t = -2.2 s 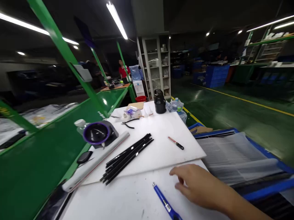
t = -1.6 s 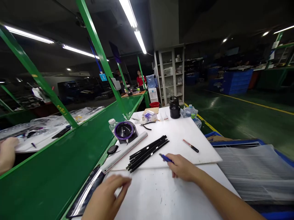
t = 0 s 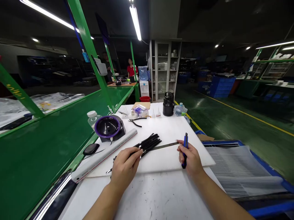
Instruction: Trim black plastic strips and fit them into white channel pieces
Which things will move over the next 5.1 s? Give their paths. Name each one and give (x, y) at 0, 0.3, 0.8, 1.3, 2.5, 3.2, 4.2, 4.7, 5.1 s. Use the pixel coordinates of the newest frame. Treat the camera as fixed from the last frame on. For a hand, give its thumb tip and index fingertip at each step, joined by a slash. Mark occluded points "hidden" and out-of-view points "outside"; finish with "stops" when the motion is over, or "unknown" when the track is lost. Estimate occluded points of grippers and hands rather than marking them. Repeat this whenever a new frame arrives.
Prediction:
blue utility knife: (185, 150) (186, 149) (186, 150) (186, 151) (212, 150) (186, 152) (183, 158) (193, 148) (193, 148)
black plastic strip: (149, 149) (149, 150) (148, 151) (148, 152) (153, 167) (145, 160) (136, 160) (149, 147) (150, 148)
right hand: (180, 144)/(178, 141) (181, 145)/(179, 143) (182, 143)/(180, 145) (180, 144)/(180, 145) (203, 149)/(201, 156) (176, 148)/(175, 148) (173, 153)/(173, 153) (183, 143)/(183, 142) (183, 144)/(184, 142)

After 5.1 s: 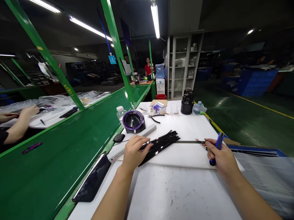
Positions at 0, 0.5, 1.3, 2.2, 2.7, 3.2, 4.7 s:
blue utility knife: (217, 147) (223, 147) (220, 148) (201, 160) (190, 168) hidden outside
black plastic strip: (171, 142) (174, 141) (174, 142) (148, 180) (112, 204) outside outside
left hand: (151, 144)/(151, 141) (150, 142)/(150, 140) (153, 145)/(153, 140) (155, 140)/(162, 143) (118, 190)/(120, 200) outside outside

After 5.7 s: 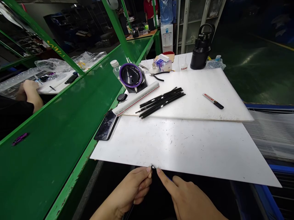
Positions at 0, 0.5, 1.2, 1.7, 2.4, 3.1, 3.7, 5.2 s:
blue utility knife: (165, 177) (165, 176) (170, 171) (165, 177) (170, 180) (171, 181) (170, 181) (172, 178)
black plastic strip: (136, 199) (134, 200) (141, 185) (137, 196) (138, 197) (138, 199) (137, 197) (139, 196)
right hand: (179, 198)/(157, 170) (179, 198)/(158, 170) (175, 186)/(163, 165) (175, 193)/(157, 170) (180, 197)/(157, 170) (180, 200)/(157, 171) (180, 199)/(157, 171) (178, 189)/(162, 168)

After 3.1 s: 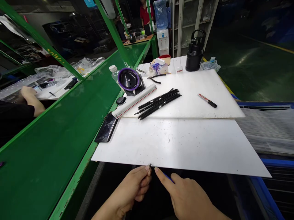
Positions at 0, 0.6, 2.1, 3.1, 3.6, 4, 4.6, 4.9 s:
black plastic strip: (138, 195) (137, 194) (139, 193) (133, 200) (133, 200) (132, 201) stops
right hand: (179, 195)/(156, 170) (179, 195)/(156, 170) (177, 186)/(161, 166) (176, 186)/(157, 167) (177, 187)/(155, 167) (178, 189)/(156, 167) (180, 191)/(157, 167) (179, 193)/(157, 168)

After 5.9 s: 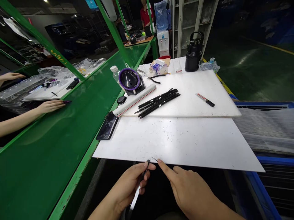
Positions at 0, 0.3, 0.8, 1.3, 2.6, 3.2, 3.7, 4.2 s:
blue utility knife: (168, 170) (166, 170) (165, 173) (165, 172) (188, 138) (185, 139) (194, 144) (194, 144)
black plastic strip: (136, 197) (136, 195) (134, 195) (134, 195) (143, 175) (161, 158) (183, 199) (181, 188)
left hand: (149, 163)/(153, 169) (150, 163)/(150, 172) (150, 162)/(147, 172) (150, 162)/(147, 171) (151, 153)/(159, 160) (173, 154)/(163, 127) (194, 161)/(210, 172) (195, 159)/(201, 145)
right hand: (177, 180)/(159, 160) (173, 180)/(156, 161) (176, 182)/(156, 163) (175, 183)/(156, 164) (193, 141)/(185, 129) (194, 153)/(187, 144) (208, 167)/(198, 159) (198, 152)/(200, 166)

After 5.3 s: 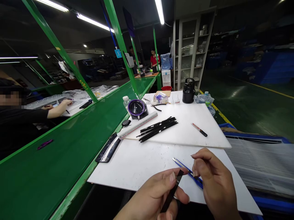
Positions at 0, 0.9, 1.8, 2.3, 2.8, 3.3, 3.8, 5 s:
black plastic strip: (167, 202) (129, 183) (120, 170) (115, 175) (139, 156) (156, 128) (152, 137) (154, 139)
white channel piece with red stripe: (138, 125) (138, 125) (138, 125) (138, 125) (138, 125) (138, 125) (139, 129) (154, 139)
left hand: (176, 171)/(187, 173) (114, 145)/(119, 143) (96, 146)/(97, 142) (85, 155)/(84, 150) (70, 163)/(76, 161) (122, 136)/(122, 129) (101, 141)/(104, 138) (115, 145)/(117, 142)

